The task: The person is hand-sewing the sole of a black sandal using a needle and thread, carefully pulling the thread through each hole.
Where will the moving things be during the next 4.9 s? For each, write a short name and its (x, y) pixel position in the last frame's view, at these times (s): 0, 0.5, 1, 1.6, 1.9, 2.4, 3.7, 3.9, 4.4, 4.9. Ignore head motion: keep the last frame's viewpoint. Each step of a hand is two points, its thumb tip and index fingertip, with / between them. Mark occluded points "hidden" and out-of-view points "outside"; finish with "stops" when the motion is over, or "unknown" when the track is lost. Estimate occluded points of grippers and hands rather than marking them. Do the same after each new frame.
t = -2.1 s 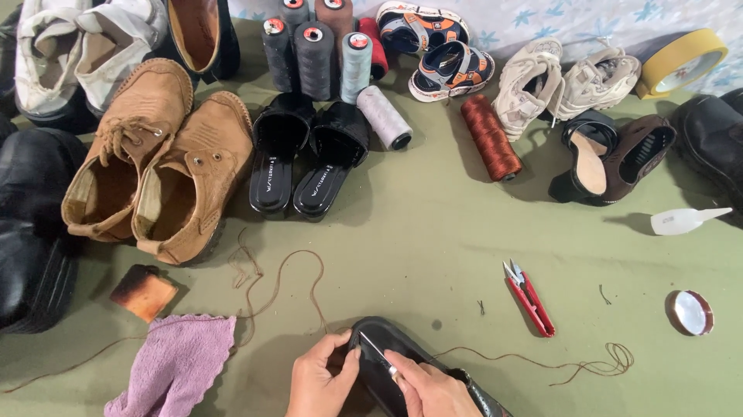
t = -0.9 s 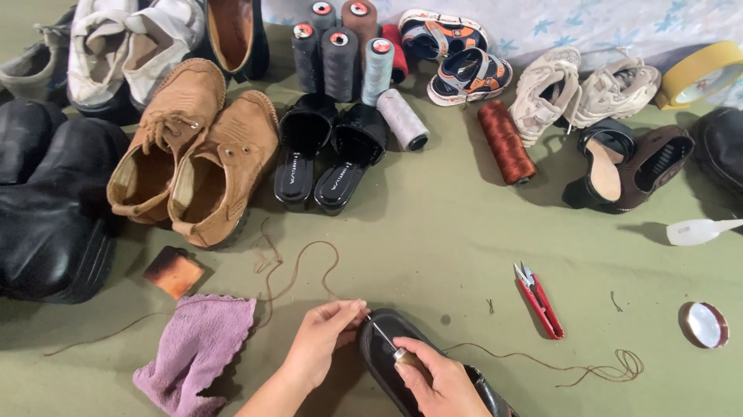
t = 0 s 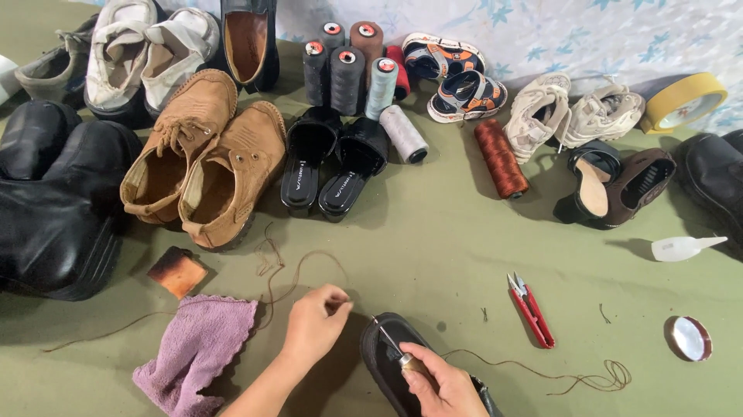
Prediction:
black slide sandal with red-patterned strap: (404, 376) (402, 374) (407, 358) (415, 358) (418, 361) (419, 369) (422, 374) (419, 382) (426, 390) (429, 396)
wooden-handled sewing awl: (406, 360) (410, 361) (406, 367) (412, 375) (414, 383) (431, 394) (436, 393) (430, 385) (461, 363) (466, 329)
long brown thread: (347, 301) (360, 306) (360, 306) (360, 306) (360, 306) (389, 344) (389, 346) (385, 350) (379, 346) (379, 353)
left hand: (348, 306)/(348, 305) (391, 346)/(388, 308) (378, 345)/(395, 335) (380, 349)/(391, 331) (378, 350)/(389, 332) (377, 345)/(386, 330) (386, 342)/(382, 349) (385, 349)/(381, 355) (380, 343)/(378, 353) (362, 349)/(383, 359)
right hand: (411, 374)/(403, 348) (413, 373)/(406, 347) (406, 378)/(401, 354) (415, 385)/(402, 367) (417, 398)/(410, 369) (439, 402)/(432, 386) (441, 401)/(426, 378) (436, 400)/(428, 367) (469, 380)/(460, 346) (451, 349)/(446, 327)

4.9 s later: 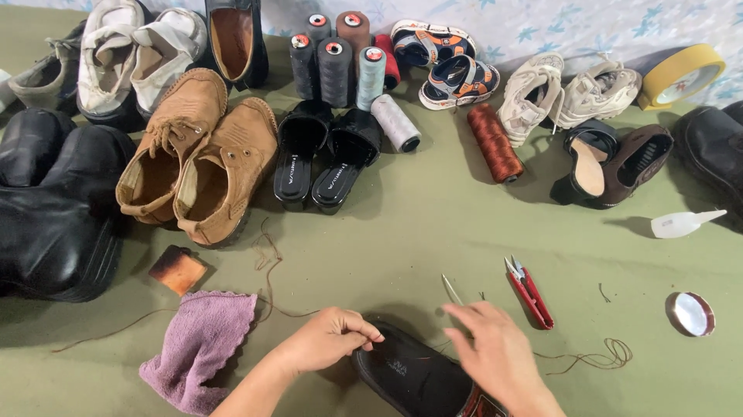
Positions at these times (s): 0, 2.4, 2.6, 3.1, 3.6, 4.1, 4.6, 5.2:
black slide sandal with red-patterned strap: (430, 380) (430, 380) (430, 380) (408, 372) (403, 369) (401, 369) (393, 371) (394, 374)
wooden-handled sewing awl: (463, 312) (498, 301) stops
long brown thread: (378, 339) (370, 327) (355, 311) (361, 307) (324, 264) (350, 316) (355, 316) (343, 313)
left hand: (361, 336)/(382, 345) (327, 311)/(330, 317) (351, 315)/(353, 325) (359, 306)/(356, 319) (322, 267)/(323, 278) (351, 318)/(310, 335) (367, 317)/(323, 331) (334, 307)/(327, 328)
right hand: (448, 332)/(443, 311) (690, 330)/(693, 331) (608, 309)/(648, 289) (382, 361)/(384, 343) (384, 356)/(389, 347) (387, 344)/(393, 346) (384, 343)/(390, 340) (388, 342)/(394, 351)

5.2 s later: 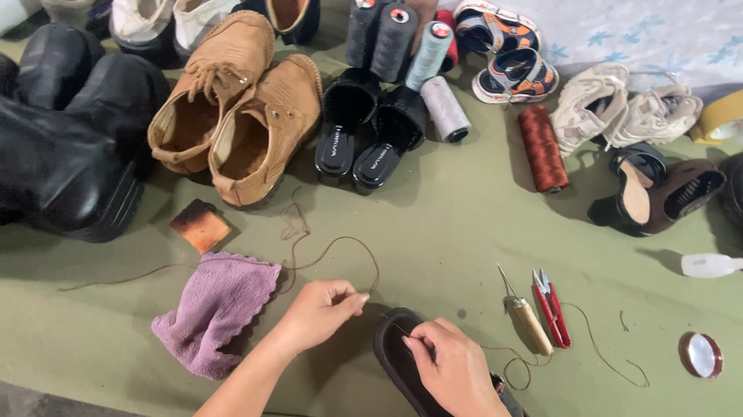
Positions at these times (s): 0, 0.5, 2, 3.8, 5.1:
black slide sandal with red-patterned strap: (409, 371) (411, 369) (421, 371) (453, 377) (443, 362)
wooden-handled sewing awl: (525, 315) (525, 315) (525, 315) (526, 309) (419, 371)
long brown thread: (371, 303) (385, 312) (392, 291) (360, 320) (338, 307)
left hand: (364, 296)/(355, 317) (384, 309)/(376, 328) (397, 288)/(391, 301) (211, 251)/(205, 257) (388, 335)/(386, 331)
right hand: (412, 340)/(418, 350) (410, 342)/(414, 349) (415, 347)/(419, 359) (531, 322)/(537, 314) (424, 383)/(422, 351)

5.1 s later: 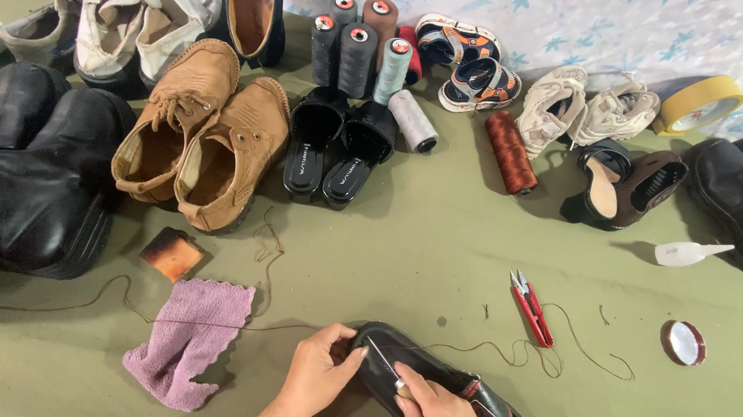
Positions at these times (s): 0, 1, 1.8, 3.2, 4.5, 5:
wooden-handled sewing awl: (401, 385) (399, 382) (396, 376) (378, 360) (388, 381) (388, 392)
left hand: (364, 350)/(362, 346) (364, 348)/(360, 345) (361, 349)/(358, 340) (351, 346)/(348, 333) (323, 354)/(326, 347) (333, 385)/(320, 405)
right hand: (406, 396)/(402, 364) (403, 395)/(399, 361) (400, 389)/(392, 358) (381, 370)/(371, 345) (390, 391)/(379, 361) (395, 403)/(382, 373)

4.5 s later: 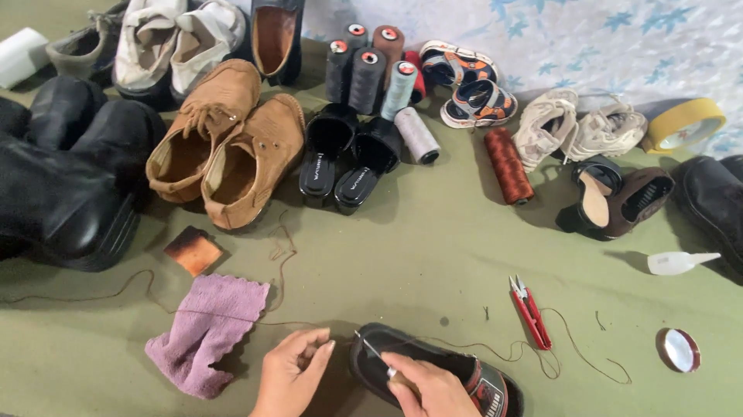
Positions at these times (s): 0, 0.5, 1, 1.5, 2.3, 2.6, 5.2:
wooden-handled sewing awl: (392, 373) (393, 386) (392, 388) (393, 386) (397, 384) (400, 386) hidden
long brown thread: (325, 327) (325, 327) (348, 331) (357, 328) (299, 323) stops
left hand: (332, 349)/(334, 342) (340, 378)/(328, 397) (345, 334)/(351, 334) (360, 324)/(357, 334) (289, 318)/(296, 297) (345, 343)/(351, 311) (372, 358)/(374, 351)
right hand: (394, 384)/(384, 356) (399, 398)/(387, 369) (396, 400)/(384, 371) (397, 401)/(387, 370) stops

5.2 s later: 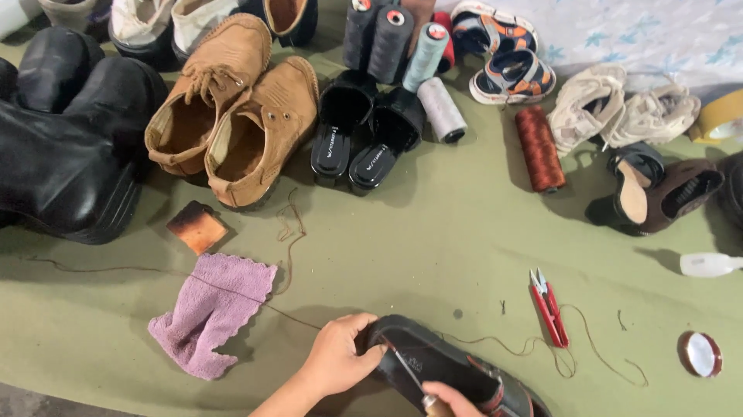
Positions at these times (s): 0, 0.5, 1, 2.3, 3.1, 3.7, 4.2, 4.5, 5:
black slide sandal with red-patterned strap: (450, 371) (449, 367) (457, 373) (455, 387) stops
wooden-handled sewing awl: hidden hidden (441, 396) (480, 380) (499, 326) (501, 325) (497, 328) stops
long brown thread: (318, 328) (351, 335) (403, 347) (424, 355) (436, 360) (438, 363) (429, 377) (442, 363) (427, 339)
left hand: (379, 350)/(382, 342) (380, 350)/(376, 319) (393, 342)/(389, 332) (373, 342)/(395, 350) (390, 349)/(382, 360) (397, 341)/(392, 349) (391, 363)/(382, 355) (399, 348)/(387, 353) (391, 323)/(388, 329)

